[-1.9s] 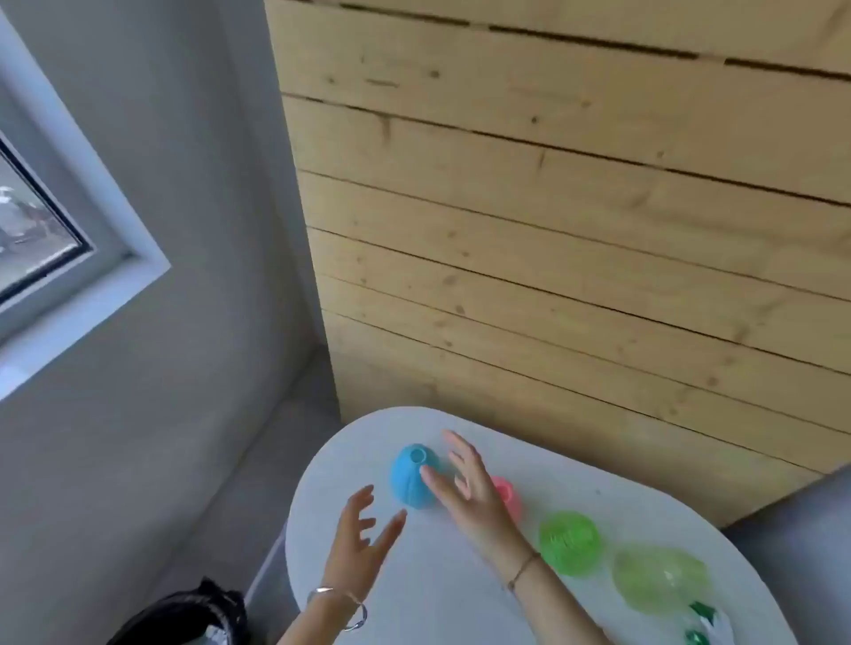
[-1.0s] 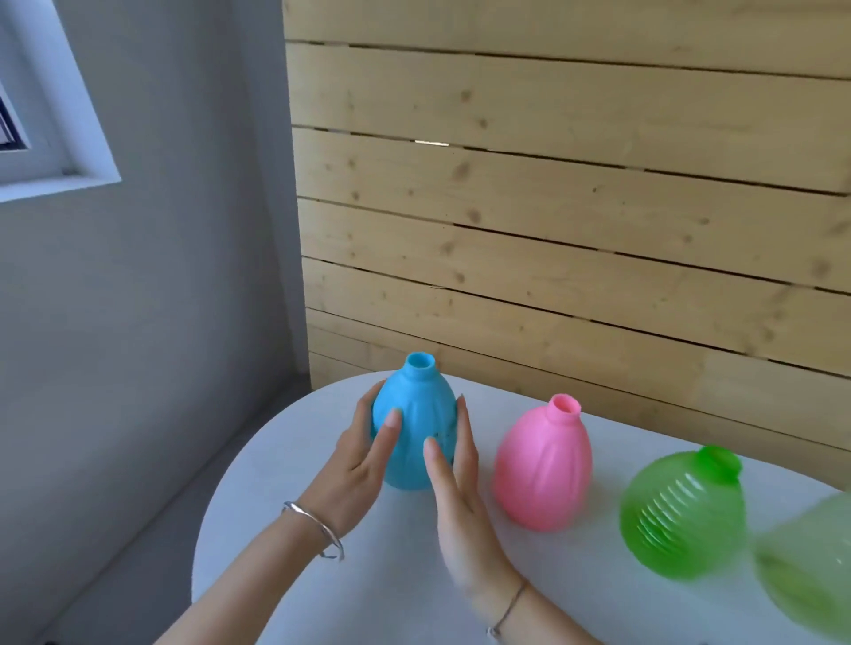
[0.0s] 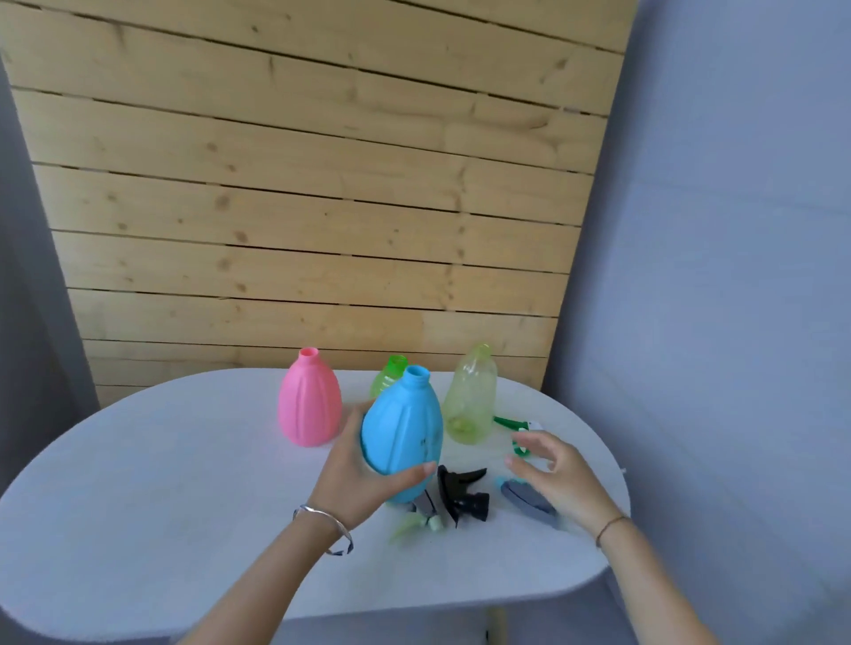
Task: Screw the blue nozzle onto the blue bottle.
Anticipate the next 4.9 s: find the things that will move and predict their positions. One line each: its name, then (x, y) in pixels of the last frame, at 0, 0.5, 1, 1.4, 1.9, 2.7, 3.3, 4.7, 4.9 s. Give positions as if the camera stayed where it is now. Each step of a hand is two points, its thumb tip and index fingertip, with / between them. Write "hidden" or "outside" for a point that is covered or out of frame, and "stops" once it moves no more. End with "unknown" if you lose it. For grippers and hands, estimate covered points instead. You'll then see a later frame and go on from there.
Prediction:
blue bottle: (403, 432) (425, 446) (402, 450) (353, 447) (352, 446) (365, 441) (344, 422) (363, 425) (365, 432)
blue and grey spray nozzle: (527, 497) (529, 488) (503, 393) (493, 308) (464, 321) (451, 363) (443, 372) (455, 356) (453, 355)
left hand: (435, 470)/(394, 406) (451, 484)/(412, 420) (429, 491)/(395, 418) (380, 485)/(343, 412) (378, 485)/(341, 414) (376, 471)/(340, 397) (314, 390)/(326, 386) (353, 431)/(367, 419) (323, 405)/(363, 430)
right hand: (502, 463)/(505, 442) (518, 503)/(527, 481) (502, 393)/(491, 384) (517, 303)/(484, 291) (485, 315)/(451, 314) (417, 395)/(424, 379) (408, 395)/(413, 387) (431, 389)/(429, 370) (426, 387)/(429, 370)

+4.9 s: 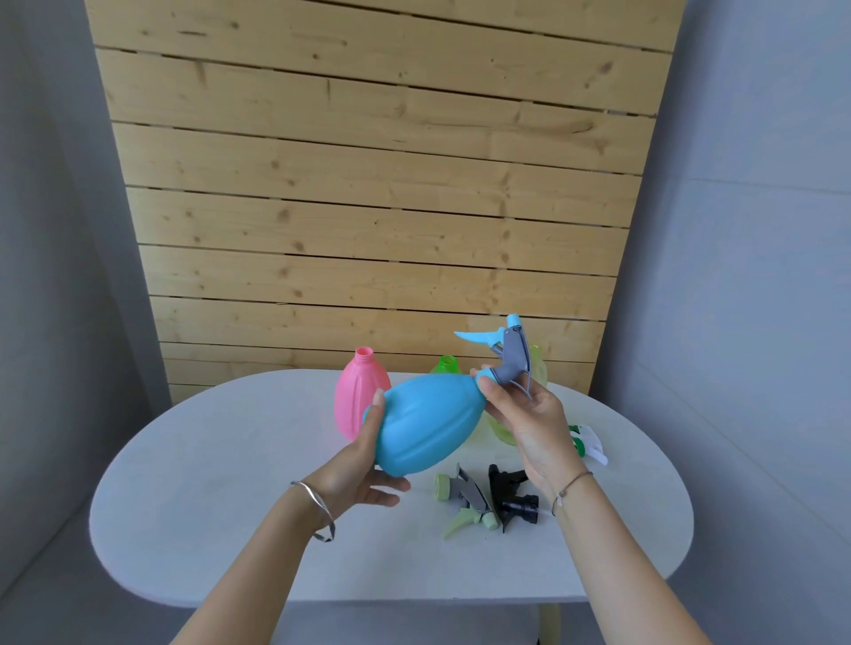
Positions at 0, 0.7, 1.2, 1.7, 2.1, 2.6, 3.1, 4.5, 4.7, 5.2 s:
blue bottle: (425, 423) (426, 420) (427, 418) (428, 431) (423, 421) (405, 429) (365, 405) (278, 403) stops
blue and grey spray nozzle: (511, 350) (510, 354) (515, 352) (498, 346) (503, 348) (484, 358) (444, 338) (277, 328) stops
left hand: (386, 397)/(419, 424) (382, 394)/(412, 402) (395, 392)/(415, 387) (373, 392)/(413, 403) (386, 396)/(410, 403) (370, 397)/(394, 413) (316, 381)/(345, 384) (237, 431)/(228, 427) (239, 431)/(229, 426) (242, 430)/(233, 422)
right hand: (482, 382)/(483, 367) (480, 380)/(483, 362) (484, 376)/(485, 361) (471, 382)/(472, 371) (474, 381)/(475, 367) (453, 383)/(442, 362) (407, 360)/(402, 353) (261, 356)/(271, 346) (261, 355)/(275, 346) (266, 360)/(291, 335)

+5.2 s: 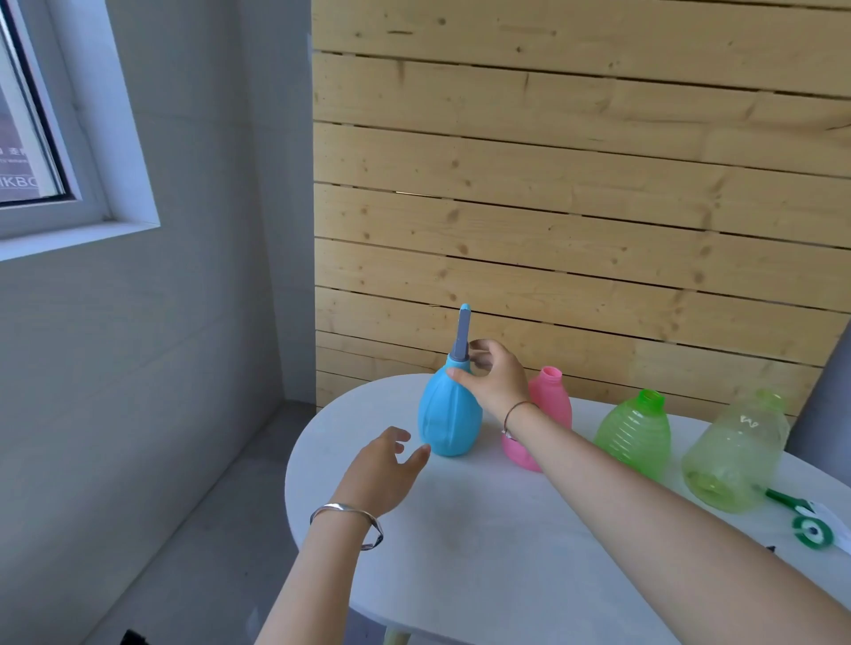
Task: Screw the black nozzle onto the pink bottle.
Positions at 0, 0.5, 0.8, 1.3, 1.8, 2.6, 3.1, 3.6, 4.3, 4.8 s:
pink bottle: (543, 416) (540, 425) (568, 409) (651, 456) (637, 470) (642, 489) (620, 485) (618, 483) (643, 485) (663, 490)
black spray nozzle: (726, 579) (726, 579) (726, 579) (726, 579) (726, 579) (755, 463) (833, 408) (844, 415) (744, 419) (759, 423)
left hand: (427, 439)/(409, 427) (468, 431)/(464, 421) (525, 445)/(497, 414) (637, 441)/(610, 434) (623, 451)/(605, 451) (631, 468)/(610, 466) (610, 463)/(590, 464) (608, 460)/(589, 465) (629, 457)/(616, 462) (665, 479)/(642, 492)
right hand: (448, 367)/(468, 343) (545, 384)/(547, 368) (584, 369)/(589, 352) (735, 421)/(723, 404) (779, 576)/(769, 551) (802, 506)/(783, 476) (849, 424)/(839, 410) (848, 429)/(840, 412) (749, 451)/(714, 429) (739, 440)/(731, 423)

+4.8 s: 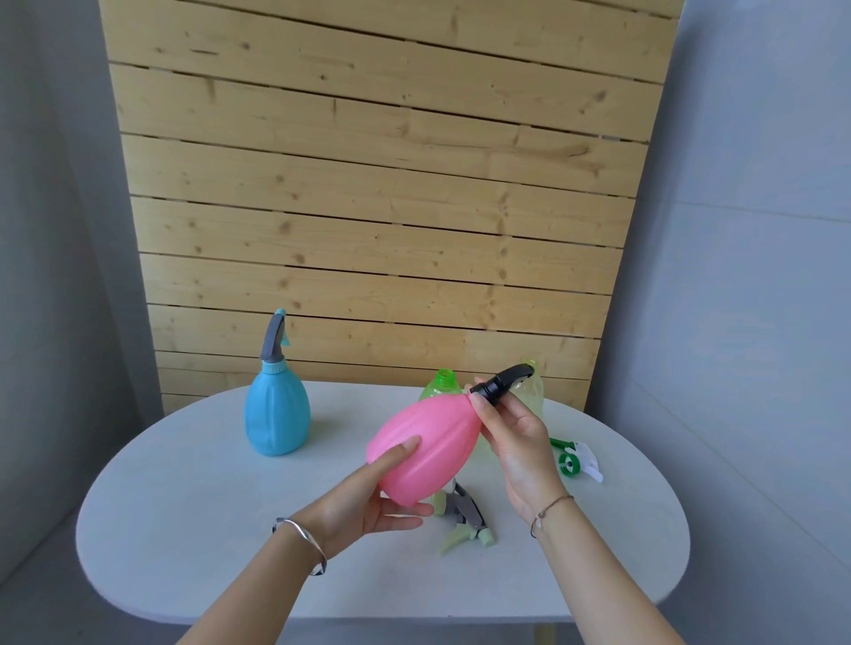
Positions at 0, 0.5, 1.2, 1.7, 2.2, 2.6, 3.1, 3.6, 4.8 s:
pink bottle: (424, 447) (426, 446) (420, 445) (423, 438) (425, 435) (422, 442) (422, 454) (401, 436) (351, 414)
black spray nozzle: (501, 383) (503, 384) (499, 386) (505, 385) (506, 385) (501, 385) (490, 379) (486, 375) (365, 341)
left hand: (413, 436)/(421, 454) (383, 419)/(420, 444) (375, 417)/(411, 442) (400, 430)/(413, 435) (387, 418)/(409, 432) (384, 420)/(406, 427) (401, 426)/(416, 435) (384, 423)/(379, 407) (264, 426)/(262, 421)
right hand: (472, 397)/(470, 385) (476, 395)/(470, 385) (472, 397)/(466, 382) (479, 395)/(473, 381) (479, 395)/(474, 377) (473, 396)/(467, 380) (468, 396)/(459, 380) (452, 385)/(448, 379) (356, 345)/(341, 354)

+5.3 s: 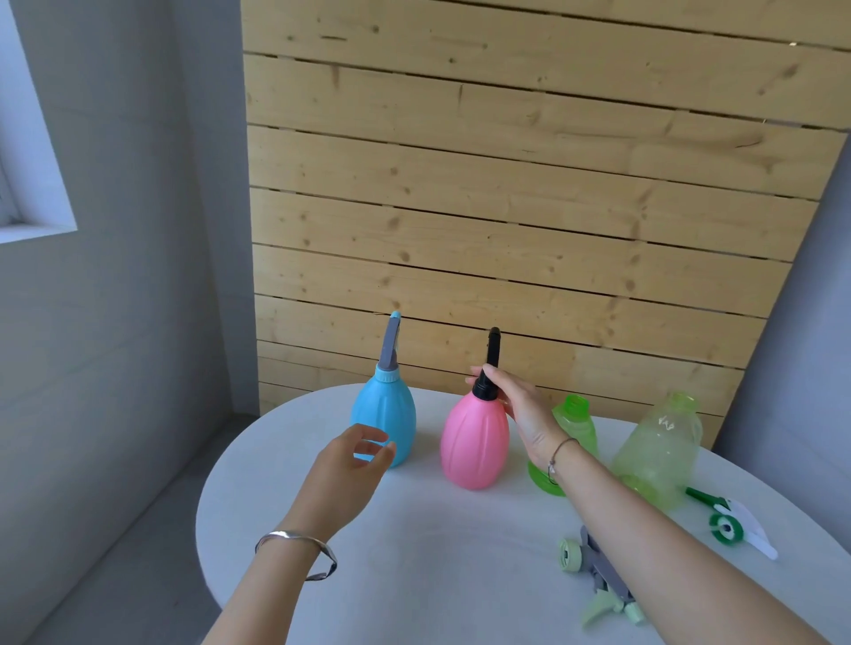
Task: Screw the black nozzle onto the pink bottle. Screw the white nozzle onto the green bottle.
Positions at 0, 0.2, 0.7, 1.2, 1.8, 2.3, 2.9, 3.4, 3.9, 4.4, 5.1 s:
green ribbed bottle: (568, 436) (568, 436) (568, 436) (568, 436) (569, 451) (604, 457) (626, 478) (634, 484) (640, 490) (635, 494) (646, 507)
white and green spray nozzle: (735, 523) (735, 523) (735, 523) (735, 523) (735, 523) (735, 523) (735, 523) (736, 518) (761, 538) outside (761, 414)
left hand: (390, 436)/(387, 432) (395, 439)/(393, 434) (410, 447)/(408, 443) (424, 448)/(423, 444) (478, 459)/(482, 457) (581, 454)/(536, 428) (596, 459)/(591, 445) (598, 463)/(599, 453) (605, 466)/(603, 453) (599, 469)/(597, 459) (617, 482)/(607, 468)
right hand: (483, 368)/(467, 374) (483, 367)/(469, 375) (485, 365)/(466, 370) (490, 363)/(473, 375) (559, 410)/(560, 390) (645, 405)/(658, 395) (744, 489)/(760, 500) (720, 508)/(734, 530) (739, 551)/(759, 565) outside/(840, 453) (722, 443)/(725, 414)

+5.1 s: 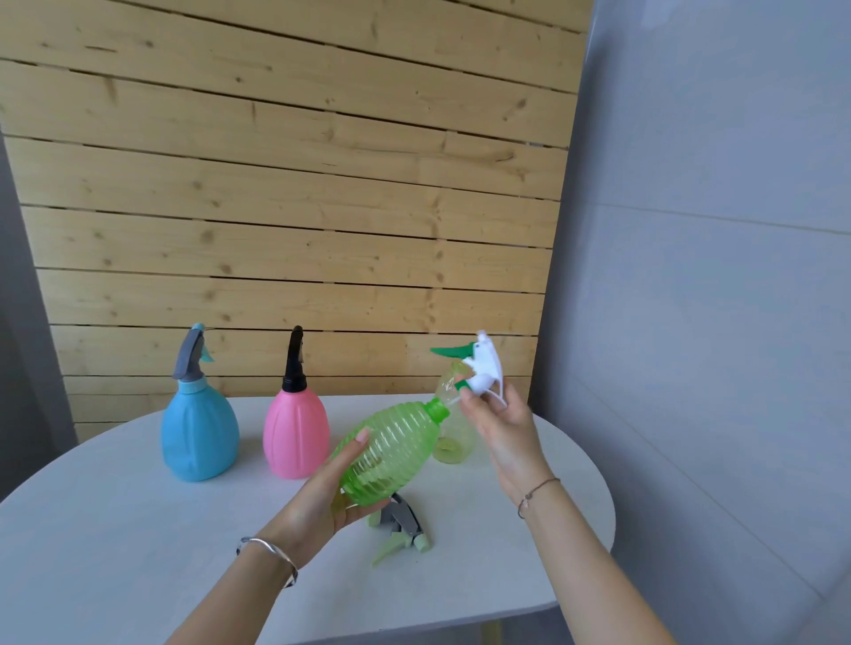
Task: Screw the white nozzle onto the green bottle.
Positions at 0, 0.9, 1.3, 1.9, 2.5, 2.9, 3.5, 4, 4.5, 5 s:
green ribbed bottle: (388, 451) (380, 456) (379, 456) (373, 438) (371, 438) (367, 441) (373, 438) (370, 433) (360, 441) (357, 429)
white and green spray nozzle: (480, 364) (440, 355) (432, 347) (447, 359) (450, 364) (442, 367) (449, 371) (454, 377) (443, 381) (451, 384)
left hand: (372, 437)/(384, 430) (352, 425)/(399, 480) (364, 436)/(407, 489) (341, 416)/(364, 421) (338, 411)/(372, 423) (329, 411)/(369, 434) (347, 424)/(357, 426) (352, 434)/(356, 427) (328, 413)/(347, 411) (349, 437)/(342, 402)
right hand: (460, 392)/(467, 369) (425, 404)/(423, 377) (420, 399)/(412, 375) (422, 389)/(424, 370) (424, 394)/(424, 378) (417, 398)/(416, 387) (421, 396)/(420, 389) (421, 397)/(420, 395) (412, 406)/(414, 417) (416, 402)/(423, 407)

